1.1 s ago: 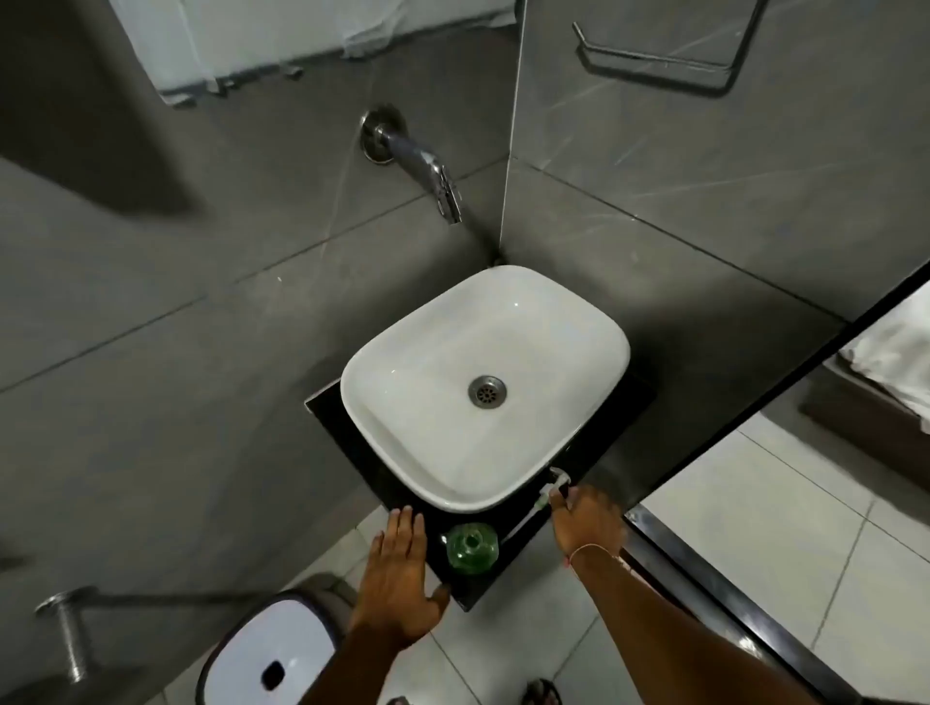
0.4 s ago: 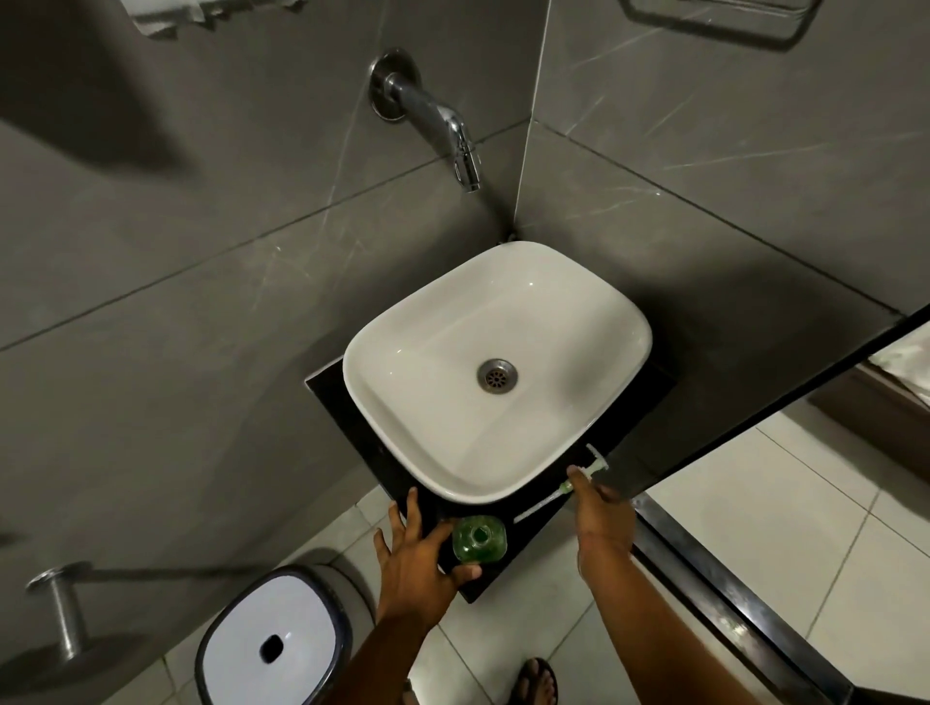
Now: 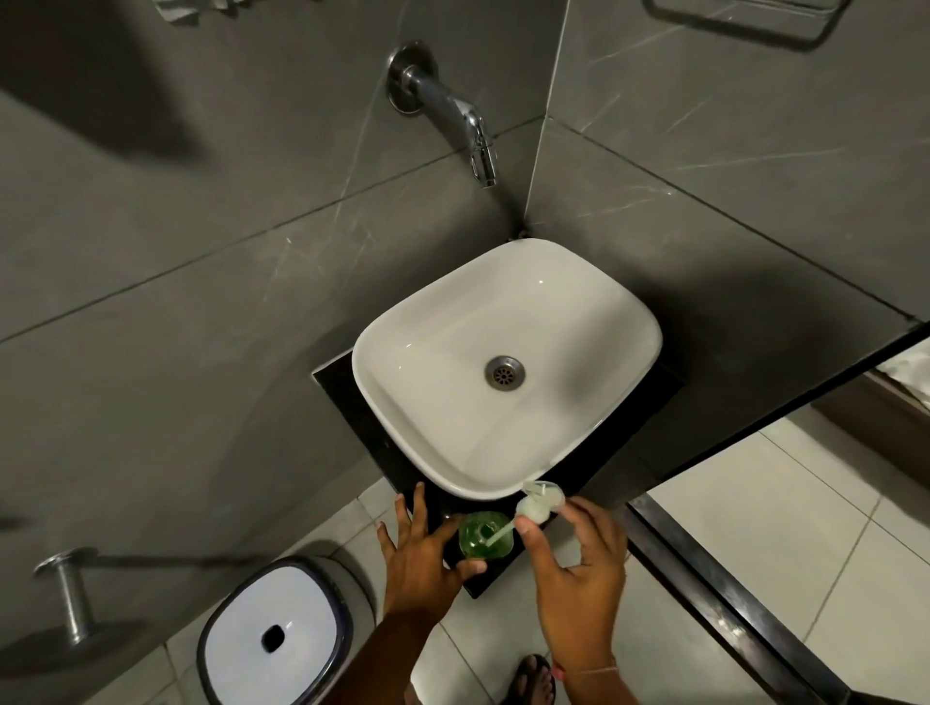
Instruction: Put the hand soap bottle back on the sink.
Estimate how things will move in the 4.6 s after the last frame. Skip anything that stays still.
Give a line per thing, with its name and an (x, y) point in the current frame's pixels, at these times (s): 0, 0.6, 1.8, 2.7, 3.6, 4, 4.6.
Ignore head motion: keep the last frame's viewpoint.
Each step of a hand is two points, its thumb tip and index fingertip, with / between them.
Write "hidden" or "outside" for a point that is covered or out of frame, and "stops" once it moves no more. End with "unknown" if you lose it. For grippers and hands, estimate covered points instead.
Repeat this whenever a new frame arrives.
white soap pump with dip tube: (536, 504) (489, 514) (495, 532) stops
right hand: (517, 527)/(540, 505) (485, 532)/(501, 503) (453, 533)/(499, 526) (457, 538)/(489, 514) (462, 541)/(482, 514) (468, 542)/(485, 515) (470, 550)/(491, 513)

